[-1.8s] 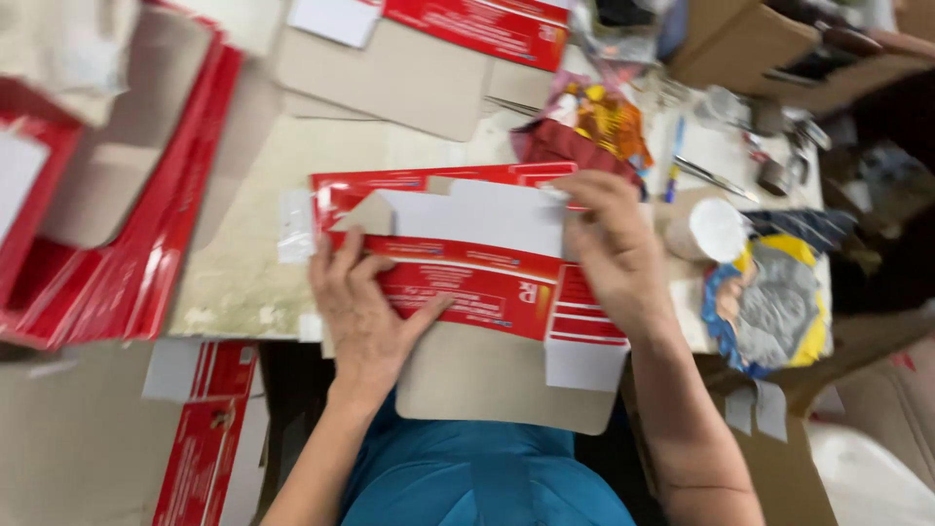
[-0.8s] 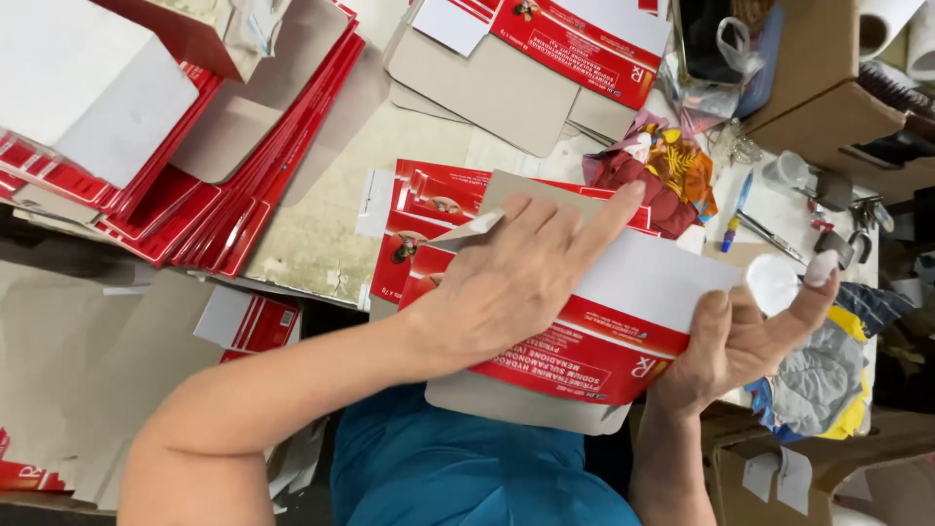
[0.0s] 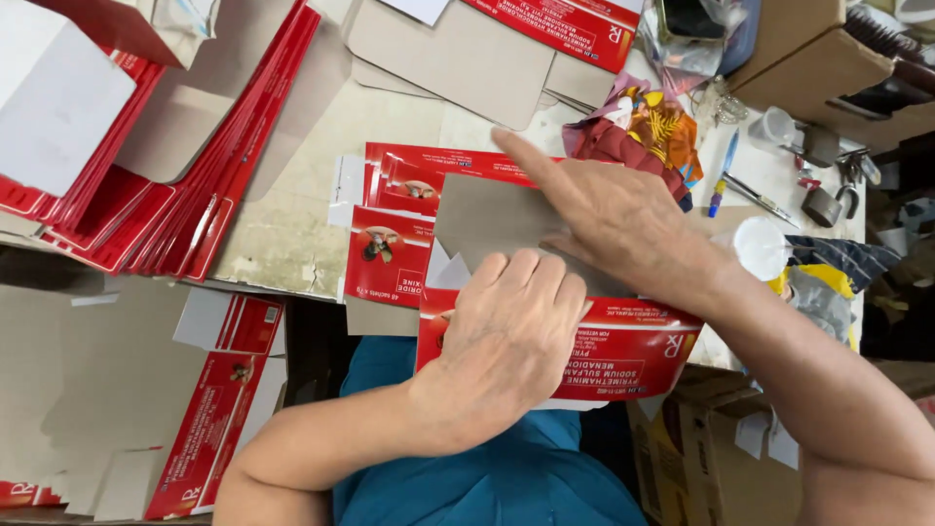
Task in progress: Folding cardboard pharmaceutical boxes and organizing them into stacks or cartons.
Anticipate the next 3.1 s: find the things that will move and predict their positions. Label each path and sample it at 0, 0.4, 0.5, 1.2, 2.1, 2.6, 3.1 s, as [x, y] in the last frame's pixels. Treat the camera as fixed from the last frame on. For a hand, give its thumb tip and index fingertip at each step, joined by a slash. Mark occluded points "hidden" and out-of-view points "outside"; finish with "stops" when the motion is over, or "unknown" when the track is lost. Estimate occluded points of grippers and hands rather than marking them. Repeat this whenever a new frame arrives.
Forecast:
red and white cardboard medicine box: [555, 307] [564, 299] [566, 302] [488, 297] hidden hidden hidden
stack of folded red medicine boxes: [416, 212] [416, 212] [416, 212] [505, 205] [502, 292] [548, 173] [562, 253]
left hand: [567, 316]/[555, 317] [581, 305]/[570, 302] [585, 306]/[575, 300] [471, 257]/[446, 181] [452, 324]/[440, 247] [511, 209]/[475, 152] [515, 286]/[459, 252]
right hand: [550, 248]/[514, 139] [558, 238]/[519, 146] [559, 242]/[518, 147] [555, 224]/[587, 162] [550, 310]/[528, 173] [544, 188]/[576, 44] [604, 207]/[605, 121]

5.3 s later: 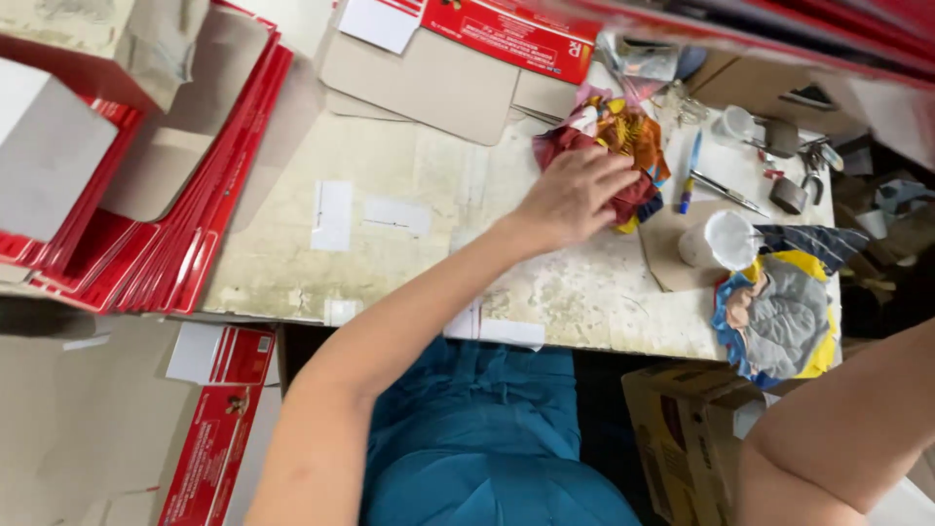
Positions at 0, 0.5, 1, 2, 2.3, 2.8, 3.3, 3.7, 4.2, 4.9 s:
stack of folded red medicine boxes: hidden [608, 122] [518, 193] [529, 206] [537, 220] [528, 213] [529, 221] [517, 212] [519, 216] [515, 203]
multicolored patchwork cloth: [606, 153] [350, 235] [305, 81] [322, 132] [373, 196] [329, 172] [362, 202] [271, 198] [382, 145] [308, 156]
left hand: [607, 207]/[627, 175] [355, 211]/[357, 194] [329, 88]/[330, 27] [325, 120]/[327, 90] [418, 236]/[405, 192] [295, 240]/[299, 196] [406, 277]/[391, 235] [284, 201]/[266, 167] [410, 168]/[389, 141] [304, 121]/[306, 88]

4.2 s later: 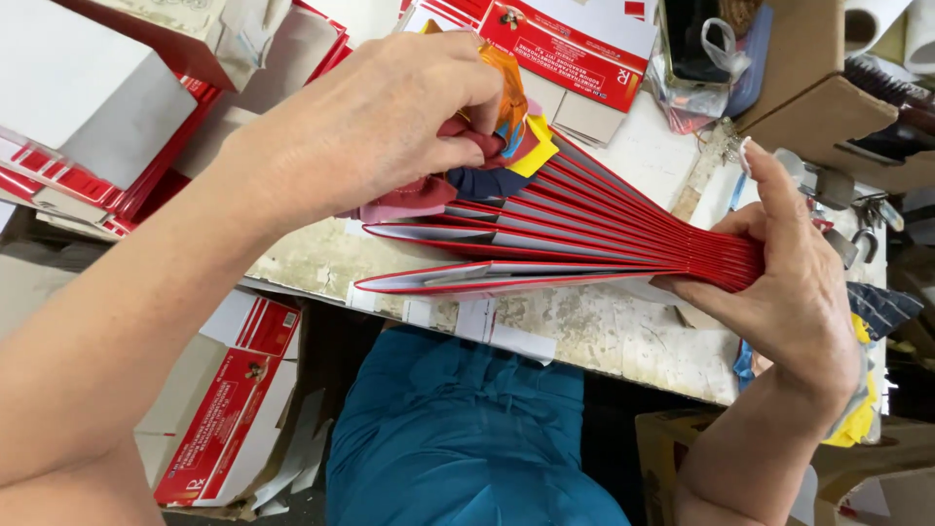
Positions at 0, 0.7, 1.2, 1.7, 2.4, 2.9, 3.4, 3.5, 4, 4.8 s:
stack of folded red medicine boxes: [570, 222] [568, 210] [566, 218] [563, 229] [561, 234] [567, 222] [561, 203] [567, 204] [553, 204] [547, 213]
multicolored patchwork cloth: [460, 131] [390, 138] [454, 143] [379, 173] [406, 148] [427, 154] [332, 175] [350, 177] [354, 184] [354, 184]
left hand: [478, 159]/[463, 132] [389, 107]/[395, 77] [460, 184]/[457, 157] [380, 161]/[382, 135] [403, 178]/[400, 147] [444, 167]/[429, 141] [320, 125]/[305, 87] [307, 142]/[306, 114] [395, 294]/[373, 174] [440, 299]/[394, 127]
right hand: [666, 286]/[758, 147] [670, 284]/[764, 148] [667, 286]/[755, 149] [665, 283]/[762, 148] [663, 281]/[762, 146] [671, 279]/[770, 139] [669, 279]/[778, 149] [672, 280]/[783, 152] [679, 278]/[800, 145] [665, 280]/[792, 142]

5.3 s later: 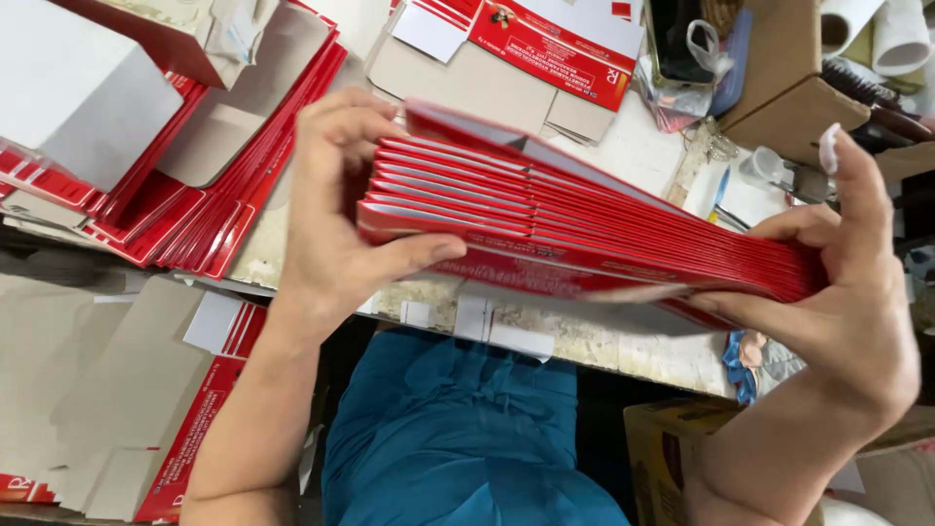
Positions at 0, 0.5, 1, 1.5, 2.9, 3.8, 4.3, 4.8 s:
stack of folded red medicine boxes: [577, 226] [500, 273] [509, 272] [518, 308] [401, 333] stops
red and white cardboard medicine box: [504, 58] [504, 58] [495, 29] [492, 97] [569, 272] [549, 278] [536, 284] [535, 287]
left hand: [466, 254]/[393, 134] [505, 226]/[491, 176] [513, 244]/[489, 188] [507, 243]/[484, 191] [432, 220]/[450, 175] [433, 230]/[437, 170] [462, 287]/[429, 206] [464, 287]/[429, 208]
right hand: [707, 288]/[833, 134] [568, 255]/[587, 156] [527, 68]/outside [558, 91]/[525, 10] [765, 309]/[799, 210] [577, 272]/[663, 226] [682, 265]/[706, 227] [789, 308]/[773, 280]

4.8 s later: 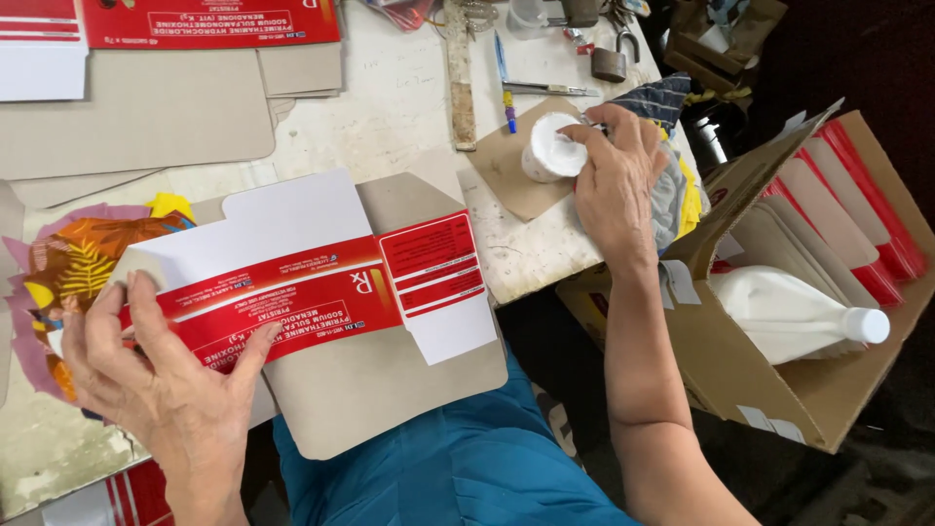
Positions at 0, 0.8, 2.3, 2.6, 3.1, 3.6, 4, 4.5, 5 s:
stack of folded red medicine boxes: [263, 402] [263, 402] [263, 402] [263, 402] [263, 402] [263, 402] [263, 402] [348, 306] [312, 269]
red and white cardboard medicine box: [321, 304] [334, 300] [311, 339] [304, 344] [304, 352] [346, 353] [315, 338] [321, 337] hidden
left hand: [271, 333]/[141, 292] [275, 334]/[140, 287] [209, 303]/[169, 206] [253, 287]/[242, 230] [313, 370]/[289, 376] [333, 332]/[307, 327] [239, 305]/[213, 284] [291, 342]/[269, 280] [243, 424]/[151, 276]
right hand: [592, 160]/[566, 141] [480, 173]/[441, 170] [435, 245]/[535, 146] [403, 332]/[369, 210] [304, 287]/[159, 190] [392, 204]/[345, 86] [387, 215]/[387, 147] [370, 330]/[312, 183] [377, 326]/[277, 92]

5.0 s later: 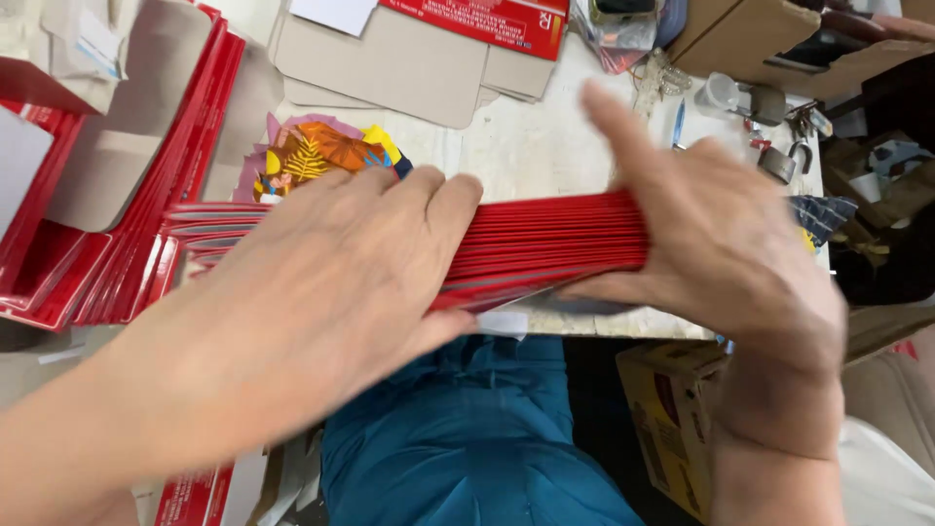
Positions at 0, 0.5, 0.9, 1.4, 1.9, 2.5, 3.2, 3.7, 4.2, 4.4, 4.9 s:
stack of folded red medicine boxes: [489, 248] [533, 243] [533, 287] [489, 250] [383, 271] [301, 319] [452, 281] [455, 287] [438, 311] [434, 311] [422, 240]
multicolored patchwork cloth: [321, 164] [321, 164] [321, 164] [321, 164] [321, 164] [321, 164] [273, 188] [147, 159] [366, 205] [350, 206] [220, 142]
left hand: [466, 340]/[461, 206] [492, 268]/[461, 239] [484, 315]/[444, 269] [433, 291]/[394, 205] [359, 323]/[204, 116] [377, 296]/[301, 185] [331, 235]/[323, 201] [153, 155]/[159, 118] [358, 195]/[378, 148] [328, 176]/[349, 156] [196, 84]/[213, 53]
right hand: [559, 312]/[588, 108] [495, 191]/[519, 104] [572, 237]/[568, 141] [599, 279]/[681, 95] [626, 314]/[701, 103] [643, 273]/[734, 132] [644, 333]/[745, 207] [638, 328]/[744, 198] [625, 320]/[723, 187] [621, 312]/[726, 182] [625, 288]/[741, 160]

